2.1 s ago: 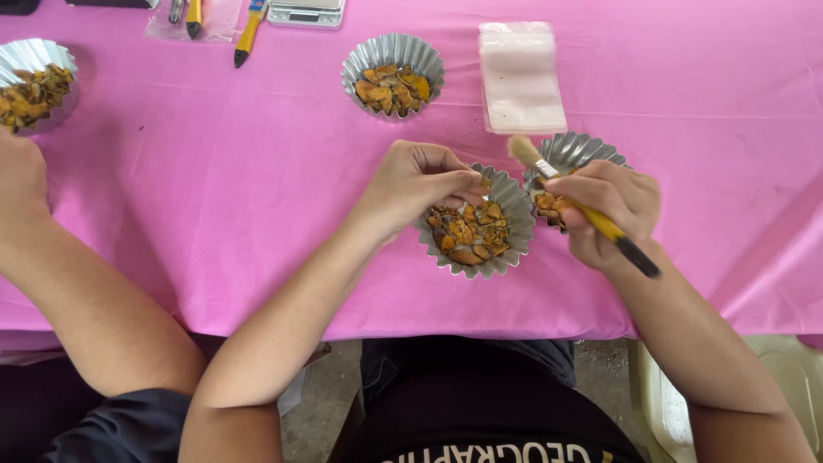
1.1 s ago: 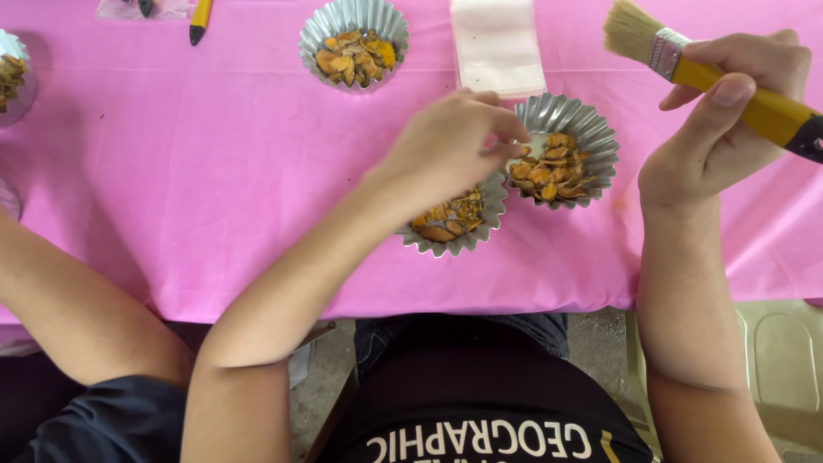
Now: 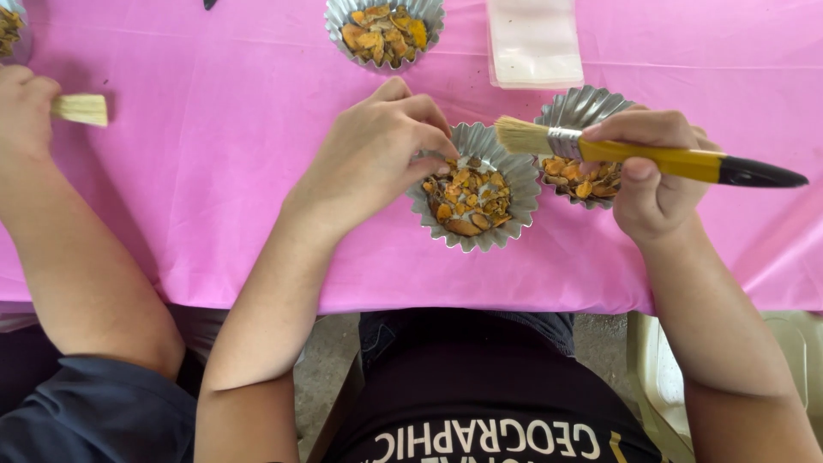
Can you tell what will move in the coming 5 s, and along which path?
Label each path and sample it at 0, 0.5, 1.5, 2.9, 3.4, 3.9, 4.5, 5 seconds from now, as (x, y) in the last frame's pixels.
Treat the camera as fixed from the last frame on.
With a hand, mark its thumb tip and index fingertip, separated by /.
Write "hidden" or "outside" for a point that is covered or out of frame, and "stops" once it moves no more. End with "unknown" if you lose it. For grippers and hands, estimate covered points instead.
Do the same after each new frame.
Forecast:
yellow-handled paintbrush: (643, 154) (632, 139) (641, 143) (618, 189) (623, 169) (602, 188) (587, 203) (606, 202)
left hand: (449, 172)/(453, 158) (465, 212)/(445, 203) (470, 199)/(465, 193) (482, 171)/(494, 162) (479, 152)/(476, 151) (475, 149)/(474, 158) (472, 147)/(463, 160) (475, 146)/(465, 159)
right hand: (639, 162)/(603, 131) (642, 148)/(610, 116) (645, 150)/(615, 114) (618, 196)/(581, 165) (614, 164)/(582, 148) (591, 186)/(565, 166) (574, 221)/(553, 180) (589, 216)/(568, 173)

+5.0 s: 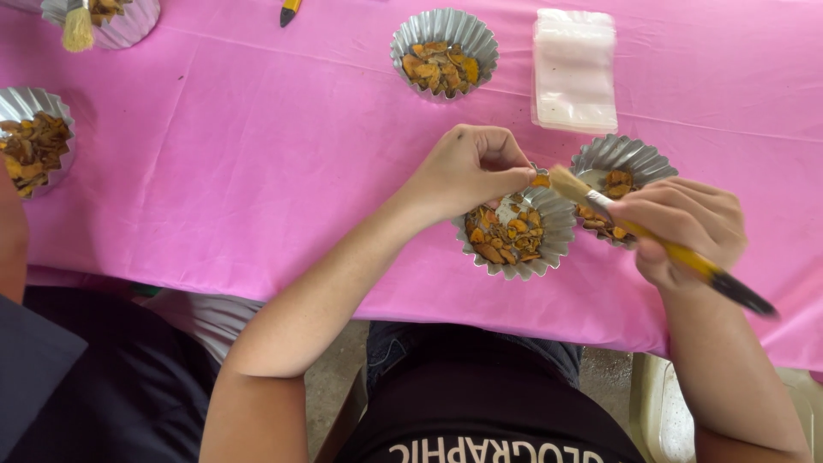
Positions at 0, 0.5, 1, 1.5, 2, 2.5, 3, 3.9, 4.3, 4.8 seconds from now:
yellow-handled paintbrush: (656, 239) (634, 246) (668, 243) (631, 235) (672, 249) (628, 240) (652, 248) (663, 173) (657, 230) (629, 227)
dried orange root slice: (540, 179) (541, 173) (542, 168) (544, 173) (547, 177) (549, 174) (551, 171) (578, 182) (554, 152) (548, 137)
left hand: (534, 175)/(523, 186) (530, 173)/(523, 180) (532, 159)/(527, 169) (533, 169)/(528, 176) (541, 170)/(530, 179) (538, 172)/(529, 177) (542, 166)/(535, 173) (564, 187)/(569, 176) (546, 158)/(548, 155) (537, 146)/(541, 143)
right hand: (641, 250)/(619, 210) (631, 272)/(605, 220) (656, 257)/(631, 215) (612, 239)/(600, 217) (659, 269)/(633, 218) (616, 249)/(593, 220) (640, 268)/(613, 219) (570, 188)/(602, 195) (672, 295)/(616, 240) (631, 233)/(595, 197)

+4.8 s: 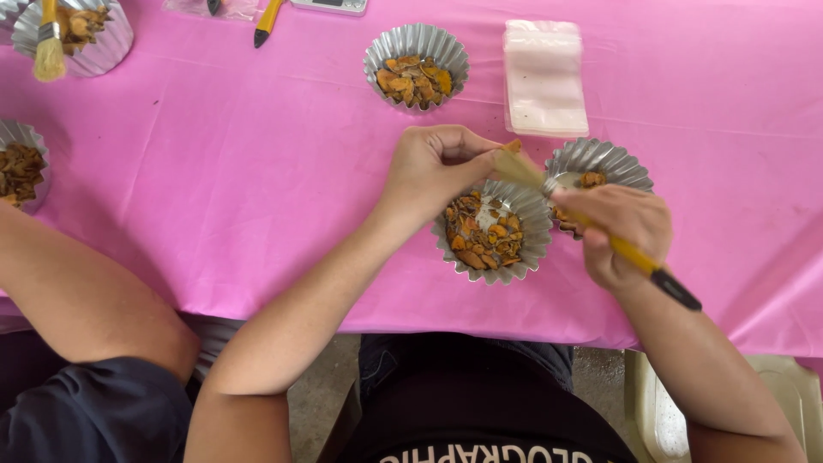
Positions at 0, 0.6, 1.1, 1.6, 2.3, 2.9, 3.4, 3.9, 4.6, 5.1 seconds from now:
yellow-handled paintbrush: (594, 229) (610, 216) (645, 224) (606, 225) (792, 148) (755, 151) (712, 154) (681, 178) (629, 247) (593, 247)
dried orange root slice: (512, 147) (518, 151) (524, 156) (538, 169) (556, 186) hidden hidden hidden hidden hidden
left hand: (502, 156)/(506, 153) (511, 168)/(511, 164) (514, 168)/(514, 162) (505, 165)/(508, 160) (538, 187)/(542, 181) (425, 202)/(459, 211) (472, 222)/(477, 232) (486, 221)/(488, 229) (482, 181)/(497, 171) (490, 189)/(495, 151)
right hand: (596, 236)/(561, 202) (616, 216)/(578, 184) (655, 251)/(616, 199) (603, 237)/(572, 200) (812, 155)/(794, 111) (782, 171)/(741, 120) (734, 176)/(699, 131) (708, 210)/(672, 155) (672, 292)/(615, 241) (595, 272)/(561, 234)

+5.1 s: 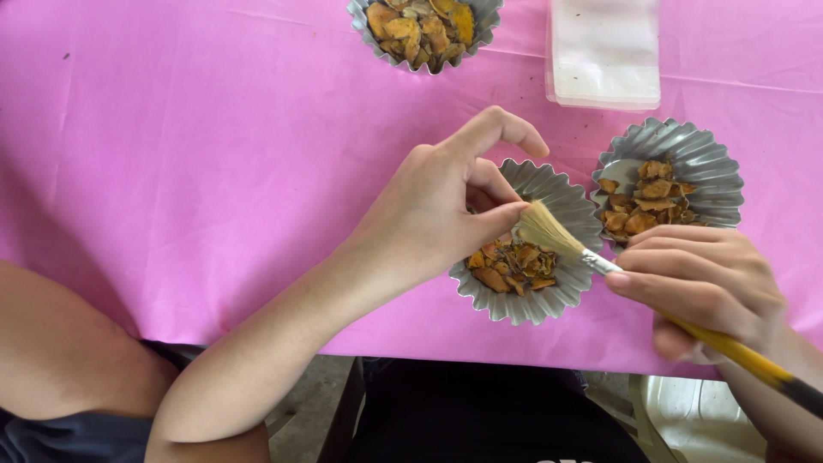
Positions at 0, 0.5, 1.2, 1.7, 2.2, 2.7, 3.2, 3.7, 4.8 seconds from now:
yellow-handled paintbrush: (669, 309) (710, 338) (683, 280) (675, 232) (726, 301) (712, 324) (766, 286) outside outside
dried orange root slice: (531, 223) (535, 233) (564, 226) (608, 251) (597, 233) (586, 214) (574, 195) (615, 211) hidden
left hand: (527, 215)/(541, 166) (551, 229)/(550, 179) (548, 215)/(564, 207) (591, 262)/(605, 246) (557, 203)/(558, 194) (562, 220)/(563, 206) (559, 213)/(558, 202) (597, 219)/(595, 216) (483, 224)/(515, 247)
right hand: (670, 352)/(620, 277) (737, 404)/(669, 308) (652, 307)/(663, 299) (600, 260)/(631, 273) (726, 278)/(680, 258) (692, 308)/(666, 298) (762, 278)/(724, 244) outside outside

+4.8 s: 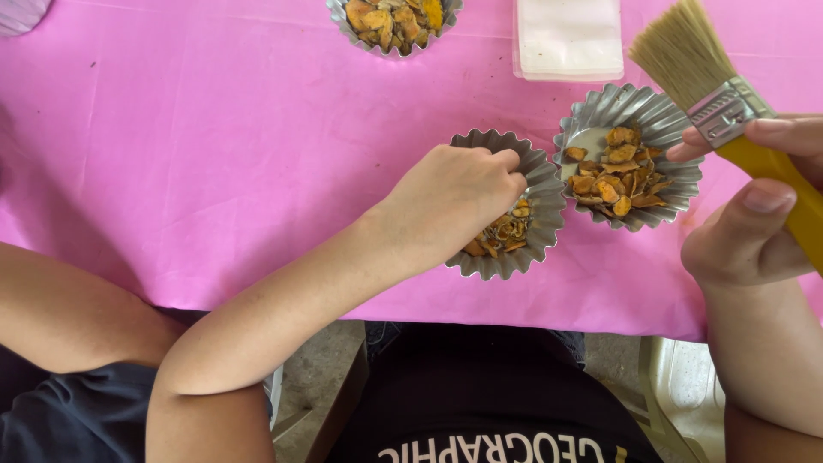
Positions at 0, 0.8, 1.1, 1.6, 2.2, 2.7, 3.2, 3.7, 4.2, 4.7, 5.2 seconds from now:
yellow-handled paintbrush: (765, 161) (641, 242) (646, 222) (580, 229) (578, 237) (622, 175) (662, 149) (671, 226) (587, 260) (605, 216) (575, 253)
dried orange root slice: hidden (491, 163) (489, 153) hidden hidden (529, 172) (521, 161) (513, 150) (497, 120) (495, 124) hidden
left hand: (454, 192)/(483, 211) (490, 161)/(496, 166) (483, 149)/(487, 156) (484, 144)/(488, 153) (486, 145)/(493, 155) (519, 169)/(526, 161) (543, 201)/(548, 177) (505, 153)/(508, 146) (485, 131)/(489, 118) stops
right hand: (783, 179)/(759, 129) (618, 265)/(605, 227) (614, 207)/(591, 190) (548, 228)/(544, 207) (546, 238)/(544, 221) (538, 196)/(577, 215) (568, 184)/(625, 185) (664, 271)/(646, 208) (571, 266)/(565, 245) (586, 199)/(570, 181) (562, 244)/(544, 236)

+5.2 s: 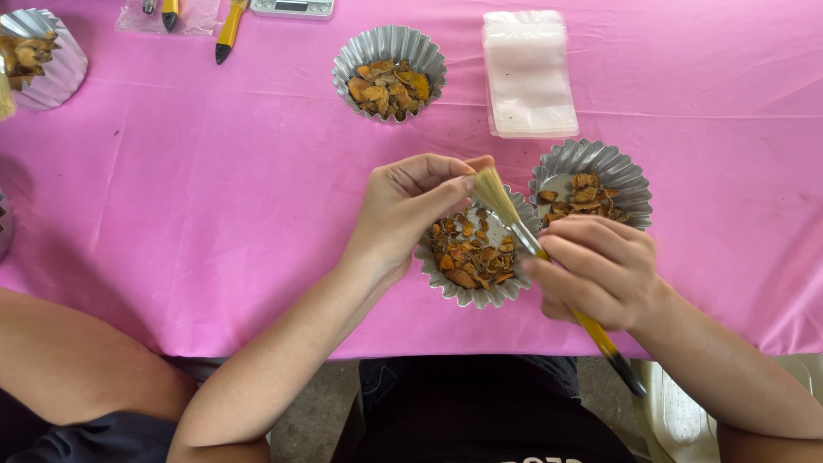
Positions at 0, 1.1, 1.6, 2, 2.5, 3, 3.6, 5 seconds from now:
yellow-handled paintbrush: (556, 279) (671, 200) (692, 195) (797, 136) (808, 119) (717, 174) (709, 172) (659, 202)
left hand: (473, 182)/(478, 173) (520, 236)/(520, 235) (523, 241)/(512, 237) (524, 211)/(530, 217) (581, 212)/(591, 216) (439, 212)/(443, 219) (459, 252)/(459, 245) (492, 219)/(501, 217)
right hand: (544, 272)/(528, 266) (686, 184)/(651, 201) (710, 178)/(677, 196) outside/(783, 128) outside/(791, 103) (702, 153)/(678, 146) (703, 152)/(676, 146) (661, 200)/(647, 180)

